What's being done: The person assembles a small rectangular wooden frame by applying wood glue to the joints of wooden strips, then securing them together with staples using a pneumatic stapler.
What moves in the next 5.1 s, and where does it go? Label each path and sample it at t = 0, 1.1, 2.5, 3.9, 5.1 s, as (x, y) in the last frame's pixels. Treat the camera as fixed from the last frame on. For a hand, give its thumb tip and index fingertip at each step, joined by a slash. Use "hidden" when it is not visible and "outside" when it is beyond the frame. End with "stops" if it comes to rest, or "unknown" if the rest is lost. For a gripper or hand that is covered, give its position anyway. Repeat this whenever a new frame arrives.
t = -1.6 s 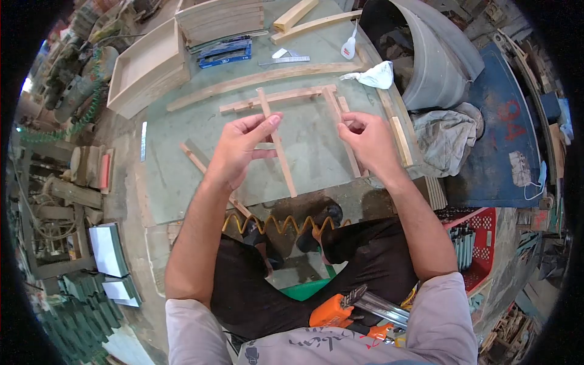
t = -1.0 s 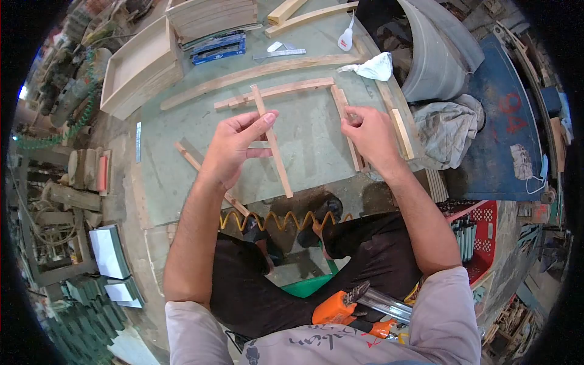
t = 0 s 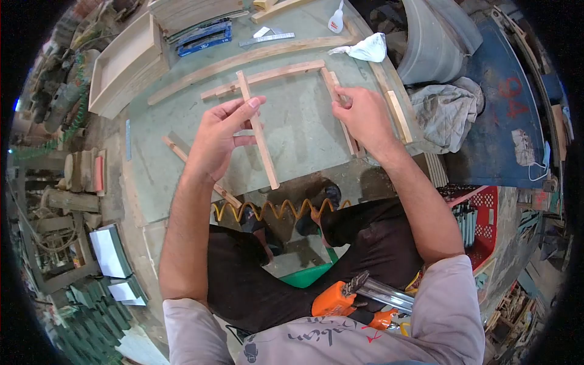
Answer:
short wooden strip: (258, 130) (263, 78) (264, 79) (249, 130) (295, 87)
left hand: (254, 100)/(264, 101) (289, 78)/(281, 67) (289, 77)/(279, 70) (246, 95)/(261, 92) (264, 139)/(242, 112)
right hand: (337, 105)/(338, 94) (336, 105)/(338, 90) (339, 100)/(337, 93) (267, 134)/(276, 114) (286, 82)/(294, 56)

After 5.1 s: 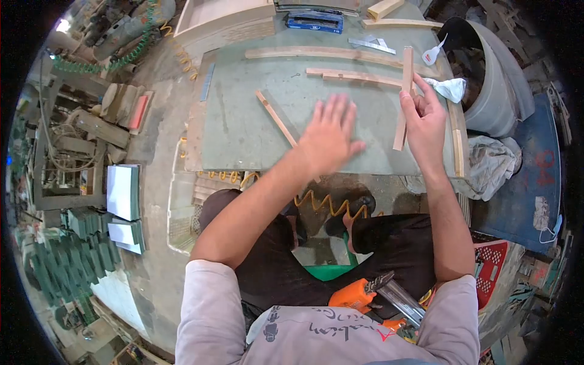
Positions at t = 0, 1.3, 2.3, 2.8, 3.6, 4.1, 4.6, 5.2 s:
short wooden strip: (404, 99) (339, 123) (329, 120) stops
left hand: (362, 130)/(349, 100) (135, 280)/(125, 236) (318, 81)/(316, 69) (324, 87)/(320, 74) (325, 87)/(321, 74) (326, 87)/(321, 74) (326, 87)/(320, 74) (327, 86)/(316, 66)
right hand: (402, 92)/(409, 74) (339, 127)/(342, 101) (326, 124)/(334, 98) stops

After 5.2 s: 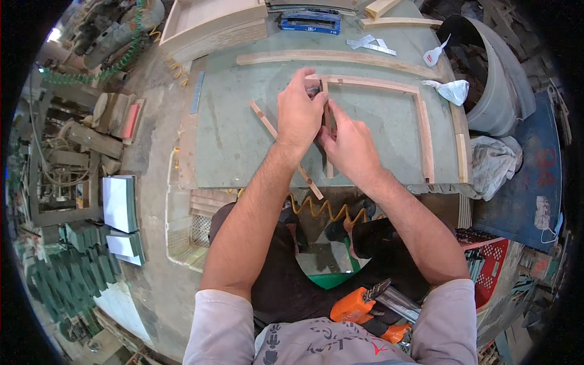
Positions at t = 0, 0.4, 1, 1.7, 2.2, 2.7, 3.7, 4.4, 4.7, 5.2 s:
long wooden strip: (276, 136) (276, 136) (276, 136) (285, 149) (336, 189) (373, 180) (375, 174) stops
left hand: (325, 94)/(313, 71) (326, 94)/(314, 73) (310, 81)/(290, 63) (242, 107)/(243, 97) (274, 180)/(271, 171) (322, 189)/(317, 178) (323, 185)/(317, 175) stops
right hand: (325, 133)/(331, 103) (322, 133)/(331, 111) (331, 126)/(345, 114) (316, 205)/(337, 196) (397, 215)/(398, 209) (427, 191)/(428, 184) (427, 183)/(428, 176) (427, 184)/(429, 178) (426, 183)/(431, 178) (426, 186)/(435, 180)

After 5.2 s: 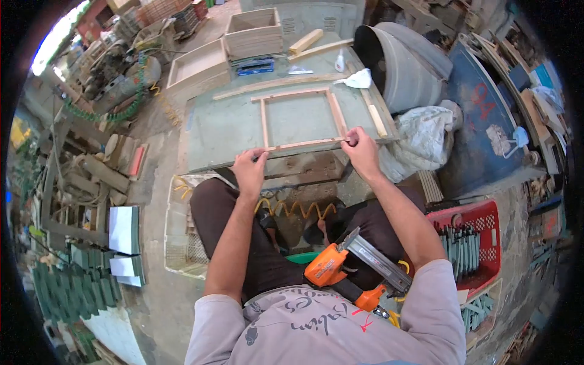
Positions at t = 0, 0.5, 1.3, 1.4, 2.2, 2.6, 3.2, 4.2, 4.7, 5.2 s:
long wooden strip: (304, 143) (321, 142) (320, 142) (321, 143) (307, 143) (298, 144) (304, 143) (275, 148) stops
left hand: (265, 153)/(261, 150) (267, 155)/(264, 152) (267, 154)/(263, 152) (267, 154)/(264, 153) (279, 154)/(272, 157) (338, 144)/(334, 134) (339, 142)/(338, 137) (317, 96)/(316, 86) (318, 93)/(317, 89) (318, 94)/(318, 83)
right hand: (343, 142)/(351, 137) (271, 142)/(275, 142) (269, 143)/(274, 143) (268, 144)/(273, 144) (339, 94)/(342, 91) (362, 90)/(362, 89) (363, 86)/(362, 87) (365, 86)/(362, 87) (363, 85)/(361, 86) (359, 84)/(359, 87)

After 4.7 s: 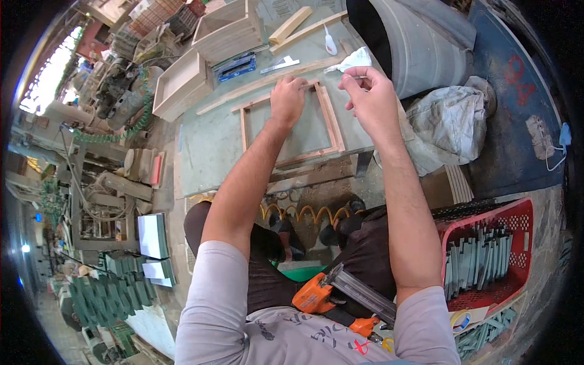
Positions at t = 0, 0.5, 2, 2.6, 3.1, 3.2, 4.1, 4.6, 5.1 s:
left hand: (304, 89)/(303, 84) (305, 90)/(302, 76) (228, 117)/(250, 120) (213, 125)/(241, 137) (220, 133)/(242, 121) (213, 133)/(233, 138) (212, 134)/(231, 144) (212, 133)/(225, 163) (227, 143)/(239, 140)
right hand: (344, 79)/(345, 78) (339, 78)/(342, 81) (286, 110)/(244, 122) (278, 119)/(240, 139) (296, 114)/(232, 137) (292, 120)/(236, 153) (289, 122)/(234, 168) (281, 123)/(234, 170) (294, 112)/(228, 146)

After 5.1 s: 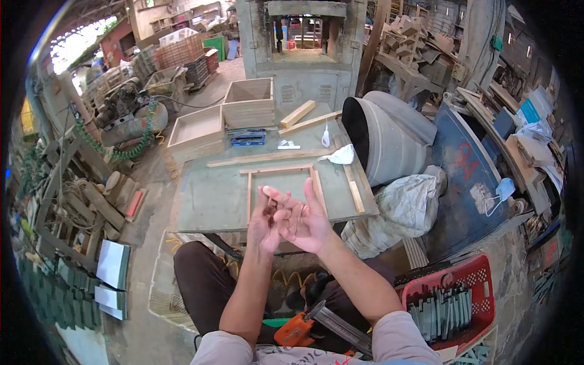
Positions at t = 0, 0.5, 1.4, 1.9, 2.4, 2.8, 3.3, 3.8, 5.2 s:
left hand: (255, 191)/(266, 191) (256, 183)/(270, 168) (249, 183)/(262, 189) (258, 186)/(273, 177) (247, 186)/(255, 202) (249, 189)/(263, 191) (230, 193)/(240, 223) (162, 235)/(175, 229) (208, 271)/(228, 275)
right hand: (312, 180)/(264, 191) (329, 172)/(274, 182) (308, 182)/(259, 197) (309, 180)/(265, 190) (274, 207)/(260, 225) (298, 189)/(257, 201) (273, 207)/(254, 227) (287, 245)/(273, 238) (322, 349)/(331, 324)

